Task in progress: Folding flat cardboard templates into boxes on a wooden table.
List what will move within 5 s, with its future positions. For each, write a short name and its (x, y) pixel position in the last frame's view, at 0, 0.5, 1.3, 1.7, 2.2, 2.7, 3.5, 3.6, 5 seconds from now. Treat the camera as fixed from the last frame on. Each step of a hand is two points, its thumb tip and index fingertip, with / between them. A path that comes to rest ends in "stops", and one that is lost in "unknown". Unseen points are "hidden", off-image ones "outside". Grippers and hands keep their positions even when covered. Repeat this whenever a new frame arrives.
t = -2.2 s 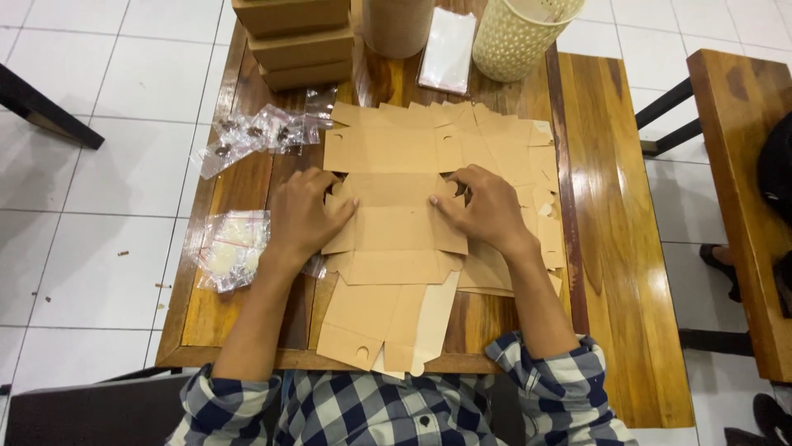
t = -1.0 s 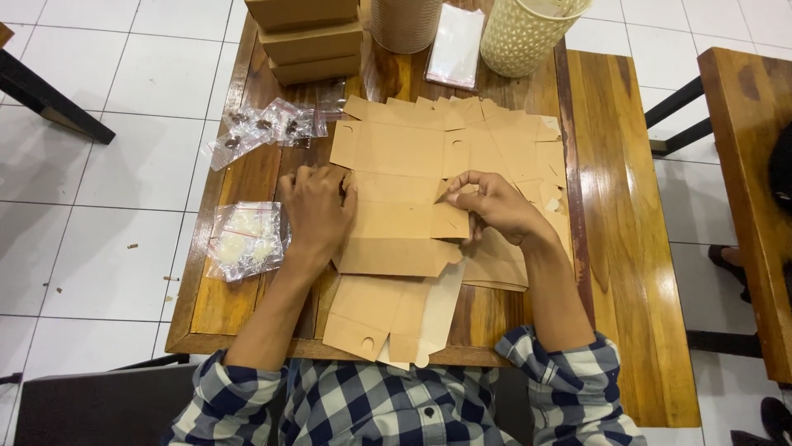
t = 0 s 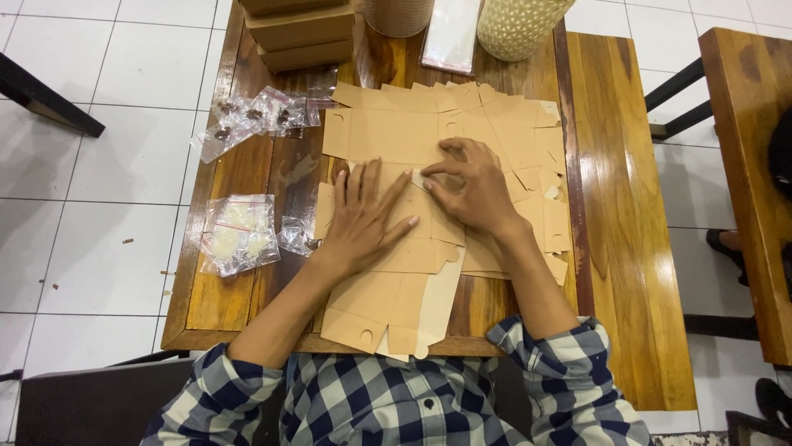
left hand: (415, 217)/(408, 171) (419, 228)/(417, 181) (419, 228)/(418, 182) (419, 229)/(418, 182) (408, 222)/(405, 169) (351, 183)/(358, 163) (351, 165)/(346, 143) (352, 163)/(347, 143) (347, 180)/(346, 149)
right hand: (428, 185)/(425, 175) (432, 164)/(437, 150) (427, 191)/(428, 154) (433, 166)/(437, 154) (427, 186)/(428, 156) (427, 178)/(414, 157) (399, 202)/(368, 182) stops

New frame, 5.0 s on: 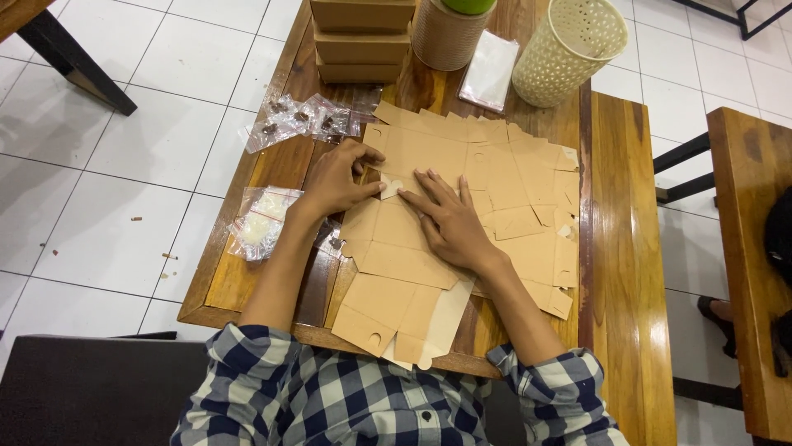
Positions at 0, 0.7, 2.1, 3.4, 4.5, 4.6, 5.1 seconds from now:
flat brown cardboard box template: (412, 196) (412, 196) (416, 199) (434, 174) stops
left hand: (378, 190)/(382, 161) (378, 192)/(382, 162) (367, 233)/(353, 205) (434, 238)/(449, 229) (403, 188)/(397, 159) (406, 189)/(398, 161) (419, 203)/(401, 171)
right hand: (423, 216)/(400, 196) (423, 215)/(401, 195) (479, 239)/(477, 211) (469, 186)/(448, 177) (472, 189)/(475, 168) (470, 192)/(472, 170) (463, 206)/(464, 182)

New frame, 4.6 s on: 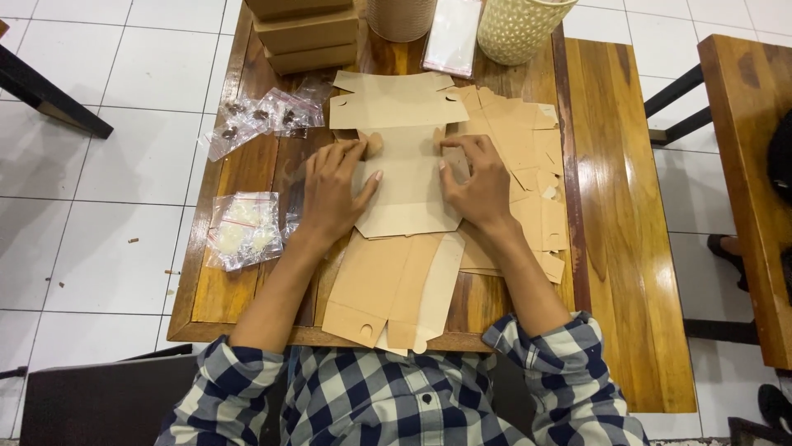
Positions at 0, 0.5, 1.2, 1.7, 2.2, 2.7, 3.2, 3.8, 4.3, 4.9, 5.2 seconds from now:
left hand: (377, 174)/(365, 146) (393, 186)/(370, 156) (409, 194)/(375, 157) (403, 200)/(373, 154) (374, 192)/(368, 162) (407, 208)/(411, 183) (414, 211)/(410, 180) (346, 178)/(329, 158) (346, 187)/(341, 185) (354, 212)/(349, 171) (355, 214)/(341, 162)
right hand: (443, 167)/(442, 144) (438, 183)/(436, 158) (445, 195)/(432, 157) (433, 177)/(450, 123) (435, 185)/(448, 127) (436, 211)/(449, 133) (432, 169)/(453, 130) (434, 211)/(449, 129) (434, 213)/(449, 131) (433, 193)/(450, 131) (434, 167)/(451, 133)

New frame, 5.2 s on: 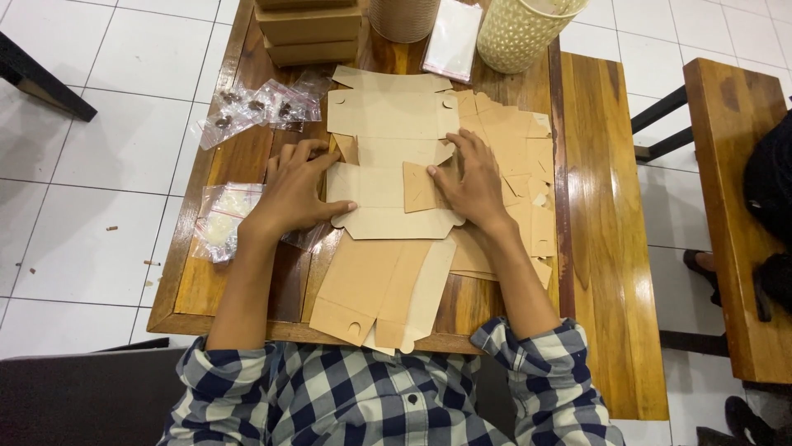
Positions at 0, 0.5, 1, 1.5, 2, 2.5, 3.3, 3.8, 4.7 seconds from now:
left hand: (350, 212)/(337, 159) (345, 213)/(334, 171) (355, 188)/(326, 168) (359, 177)/(351, 147) (357, 195)/(349, 147) (353, 203)/(349, 149) (353, 224)/(352, 143) (351, 183)/(352, 147) (355, 212)/(351, 146)
right hand: (431, 169)/(448, 136) (426, 207)/(446, 134) (426, 217)/(445, 134) (421, 211)/(414, 151) (415, 209)/(376, 196) stops

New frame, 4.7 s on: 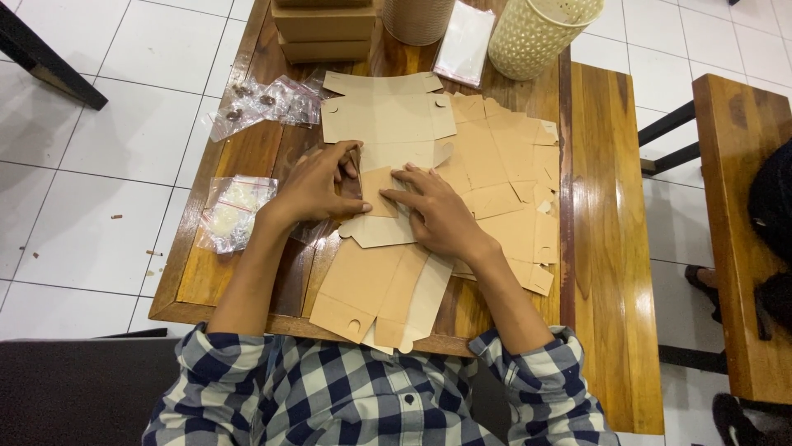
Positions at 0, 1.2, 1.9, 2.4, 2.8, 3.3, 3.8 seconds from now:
flat brown cardboard box template: (395, 157) (394, 159) (399, 161) (401, 154) (398, 185) (390, 208) (393, 208)
left hand: (361, 210)/(360, 144) (365, 217)/(352, 120) (357, 204)/(379, 167) (374, 188)/(360, 174) (353, 142)/(351, 148) (343, 163)/(348, 153) (356, 164)/(350, 131)
right hand: (419, 210)/(383, 195) (447, 201)/(408, 179) (445, 189)/(440, 181) (458, 167)/(458, 160) (456, 188)/(445, 183) (451, 175)/(449, 176) (439, 174)/(450, 166)

